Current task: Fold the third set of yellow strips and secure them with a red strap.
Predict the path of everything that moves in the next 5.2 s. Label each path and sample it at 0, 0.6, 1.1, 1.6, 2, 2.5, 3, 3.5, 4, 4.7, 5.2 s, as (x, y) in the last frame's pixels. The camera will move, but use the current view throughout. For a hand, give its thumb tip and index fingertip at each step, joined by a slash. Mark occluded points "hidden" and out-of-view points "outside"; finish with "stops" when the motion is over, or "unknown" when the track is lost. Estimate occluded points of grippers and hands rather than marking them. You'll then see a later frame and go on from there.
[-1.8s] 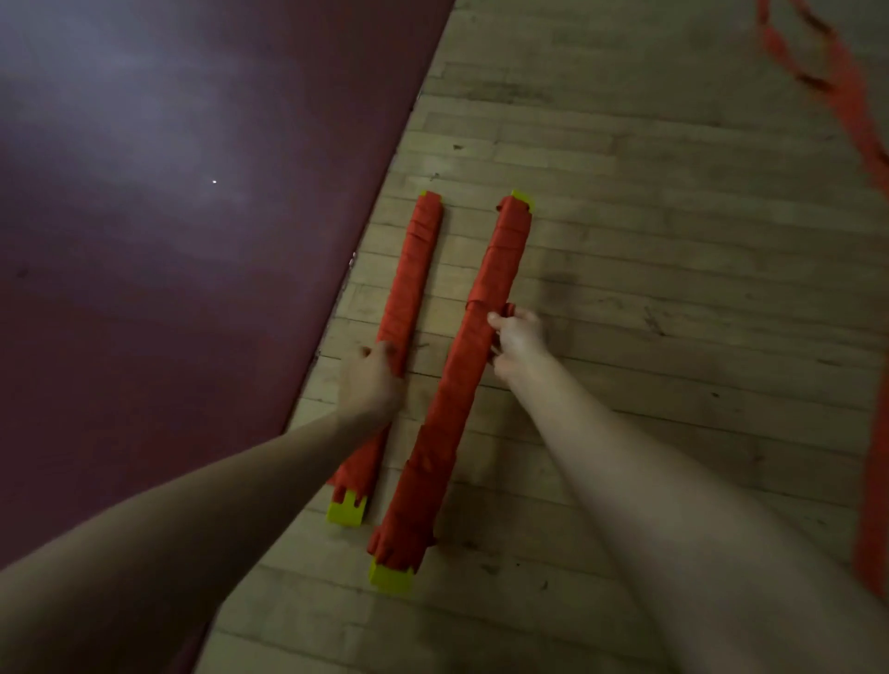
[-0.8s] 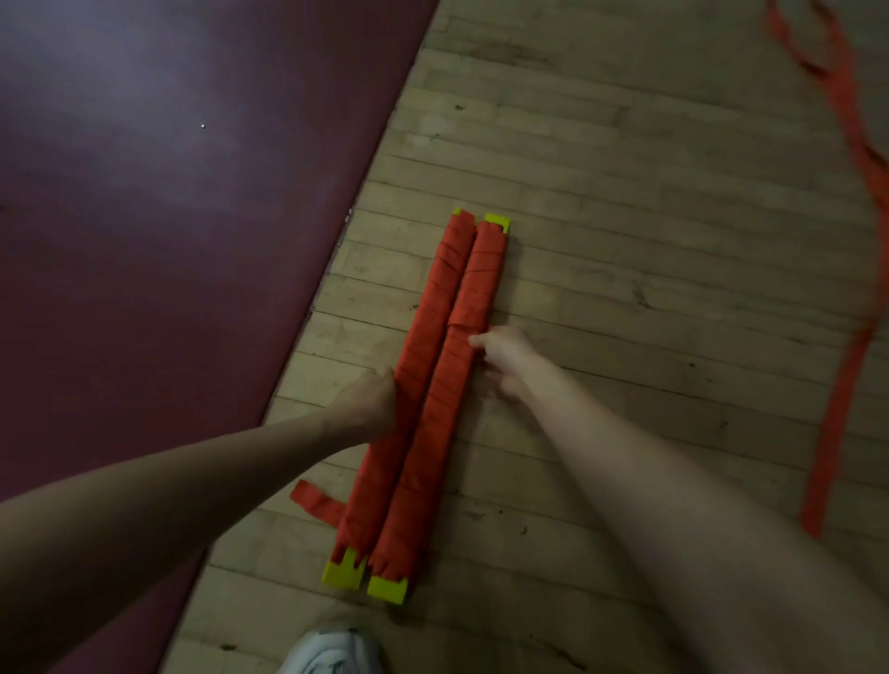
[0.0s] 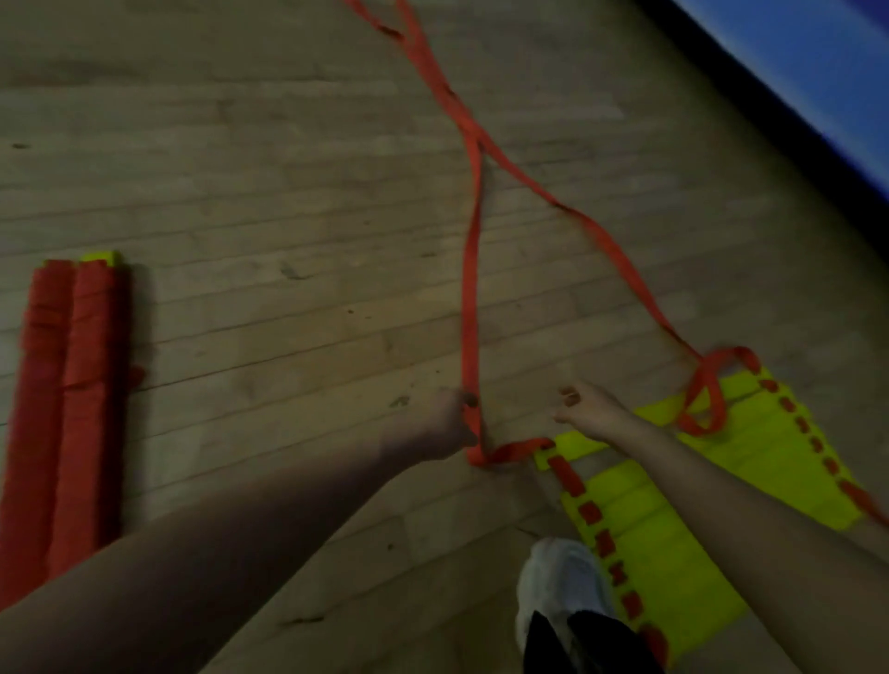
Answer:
yellow strips threaded on red straps: (702, 507) (699, 488) (569, 422) (523, 428) (436, 437) (413, 441) (401, 444) (398, 445) (406, 439) (421, 403) (409, 401)
left hand: (474, 433)/(474, 401) (452, 412)/(450, 410) (327, 335)/(325, 335) (309, 369)/(324, 329) (297, 472)/(277, 418) (252, 513)/(270, 401) (321, 481)/(324, 423) (321, 534)/(327, 425) (319, 493)/(295, 404) (323, 463)/(328, 458) (309, 447)/(321, 444)
right hand: (553, 419)/(559, 391) (522, 470)/(536, 419) (445, 487)/(434, 407) (383, 490)/(379, 403) (322, 431)/(330, 393) (375, 497)/(403, 430) (455, 416)/(451, 404) (402, 438)/(405, 387) (383, 540)/(370, 481) (376, 476)/(382, 442) (366, 453)/(365, 435)

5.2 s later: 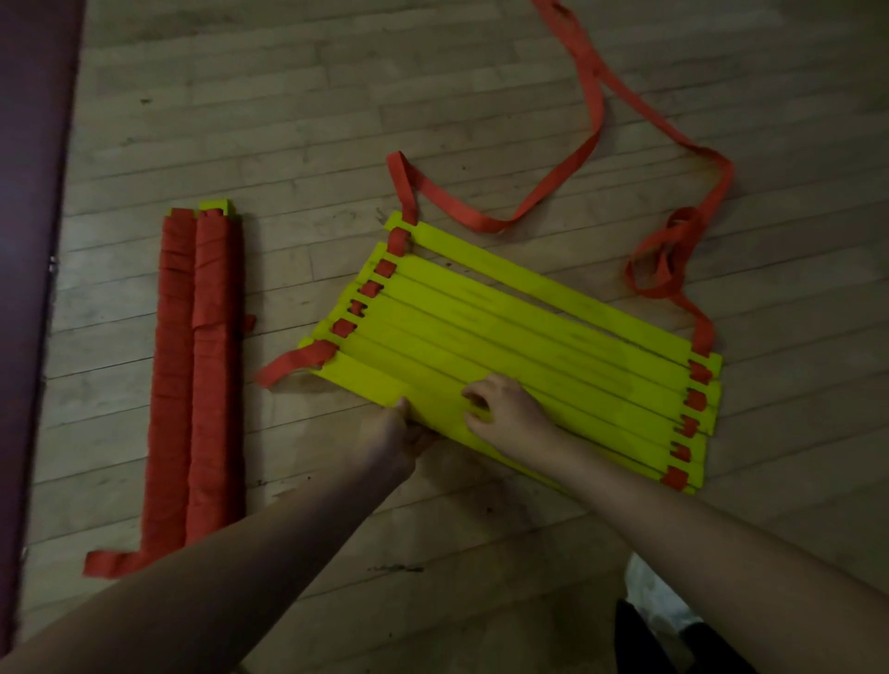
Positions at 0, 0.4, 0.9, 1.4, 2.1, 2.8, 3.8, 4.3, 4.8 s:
yellow strips threaded on red straps: (520, 361) (493, 360) (477, 369) (475, 375) (469, 371) (459, 384) (444, 398) (437, 410) (430, 404)
left hand: (407, 401)/(418, 399) (402, 336)/(389, 369) (399, 348)/(386, 353) (406, 359)/(401, 369) (395, 395)/(395, 377) (405, 352)/(401, 356) (403, 349)/(409, 355) (392, 378)/(401, 369) (397, 348)/(400, 358)
right hand: (464, 413)/(462, 394) (445, 418)/(451, 409) (455, 396)/(466, 411) (437, 426)/(448, 417) (462, 411)/(462, 396) (458, 411)/(469, 393) (461, 394)/(472, 418) (480, 409)/(490, 375) (482, 413)/(485, 412)

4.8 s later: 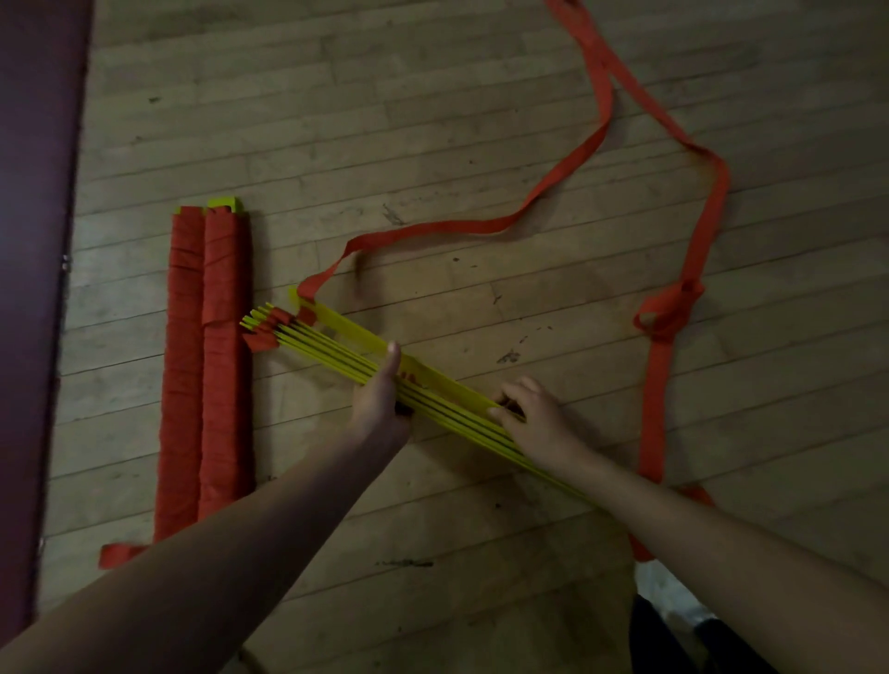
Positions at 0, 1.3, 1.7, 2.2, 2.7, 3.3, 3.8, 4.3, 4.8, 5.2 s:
yellow strips threaded on red straps: (438, 400) (506, 340) (585, 627) outside outside hidden hidden hidden hidden hidden
left hand: (404, 344)/(408, 354) (515, 215)/(500, 194) unknown
right hand: (490, 409)/(493, 408) (505, 22)/outside unknown

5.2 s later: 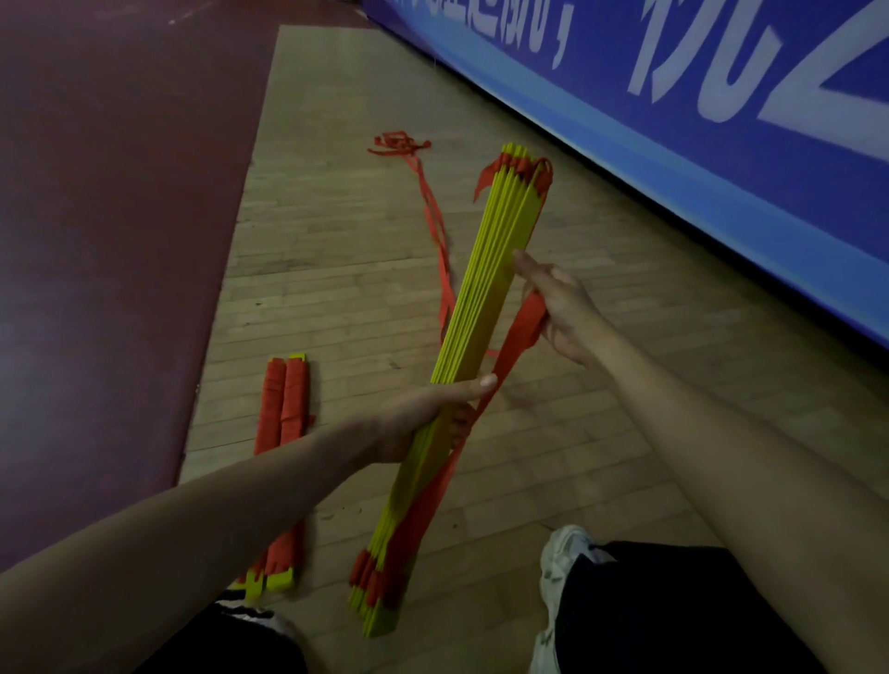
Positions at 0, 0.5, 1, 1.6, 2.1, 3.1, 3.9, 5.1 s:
yellow strips threaded on red straps: (453, 382) (454, 394) (409, 366) (406, 373) (425, 380) (436, 380) (391, 372) (391, 403)
left hand: (503, 389)/(474, 402) (502, 407)/(498, 407) (447, 395)/(443, 380) (442, 413)/(437, 387) (448, 416)/(448, 398) (487, 356)/(477, 364) (436, 365)/(430, 361) (440, 390)/(435, 406)
right hand: (516, 258)/(511, 271) (542, 226)/(526, 271) (516, 379)/(518, 372) (502, 350)/(510, 368) (496, 333)/(507, 323) (489, 329)/(472, 300) (512, 317)/(512, 296) (526, 282)/(551, 279)

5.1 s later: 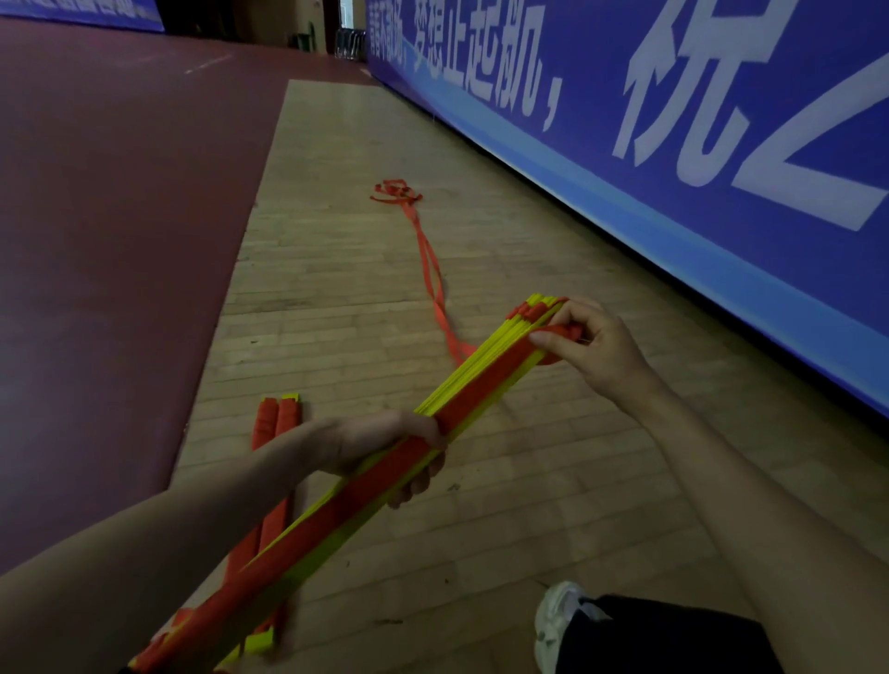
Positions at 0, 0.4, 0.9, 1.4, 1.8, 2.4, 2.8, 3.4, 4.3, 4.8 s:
yellow strips threaded on red straps: (392, 456) (385, 450) (370, 425) (339, 426) (328, 423) (327, 432) (338, 428) (329, 425) (343, 479) (346, 486)
left hand: (440, 443)/(435, 459) (478, 393)/(466, 422) (459, 384)/(444, 388) (438, 384)/(409, 399) (438, 397)/(392, 417) (428, 400)/(381, 420) (454, 383)/(403, 412) (456, 372)/(401, 398) (468, 415)/(431, 457) (475, 389)/(443, 439)
right hand: (525, 339)/(550, 338) (503, 335)/(530, 339) (476, 332)/(488, 331) (447, 367)/(463, 357) (479, 374)/(487, 354) (500, 435)/(475, 451) (495, 340)/(459, 378) (465, 359)/(468, 396) (480, 375)/(489, 363) (499, 371)/(508, 353)

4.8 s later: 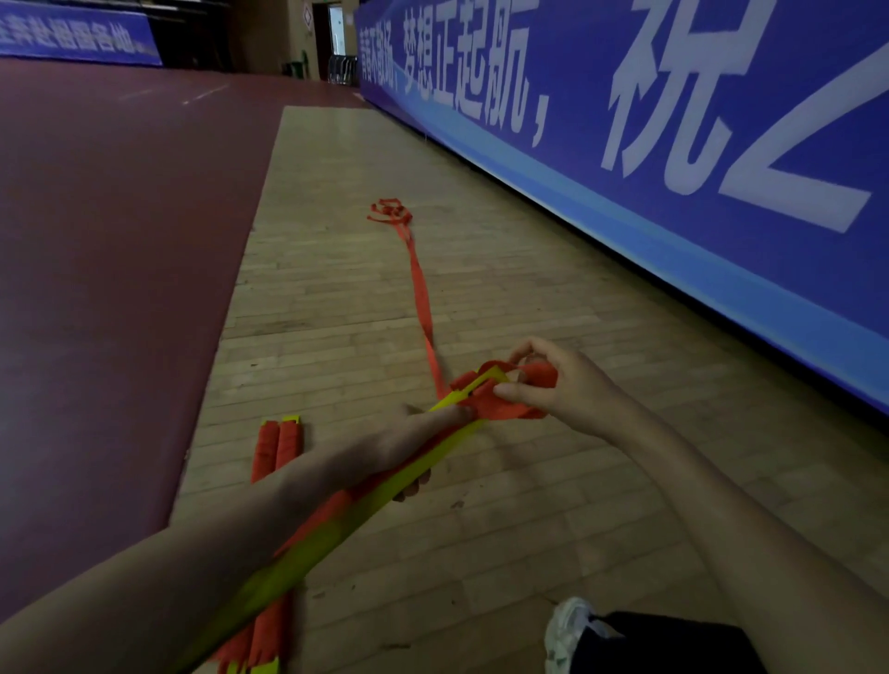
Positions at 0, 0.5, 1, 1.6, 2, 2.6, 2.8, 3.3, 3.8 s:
yellow strips threaded on red straps: (347, 507) (313, 478) (288, 474) (317, 485) (323, 501) (329, 505) (333, 498) (333, 495) (326, 493)
left hand: (471, 406)/(443, 457) (454, 403)/(412, 438) (461, 404)/(416, 434) (474, 423)/(431, 445) (464, 425)/(456, 419) (460, 420)/(465, 405) (460, 409)/(454, 416) (448, 399)/(432, 426) (445, 387)/(431, 408)
right hand: (495, 387)/(503, 369) (506, 355)/(497, 395) (474, 447)/(471, 436) (523, 386)/(524, 387) (509, 378)/(489, 376) (464, 393)/(438, 386) (454, 399)/(439, 405) (470, 395)/(466, 414) (482, 352)/(481, 362)

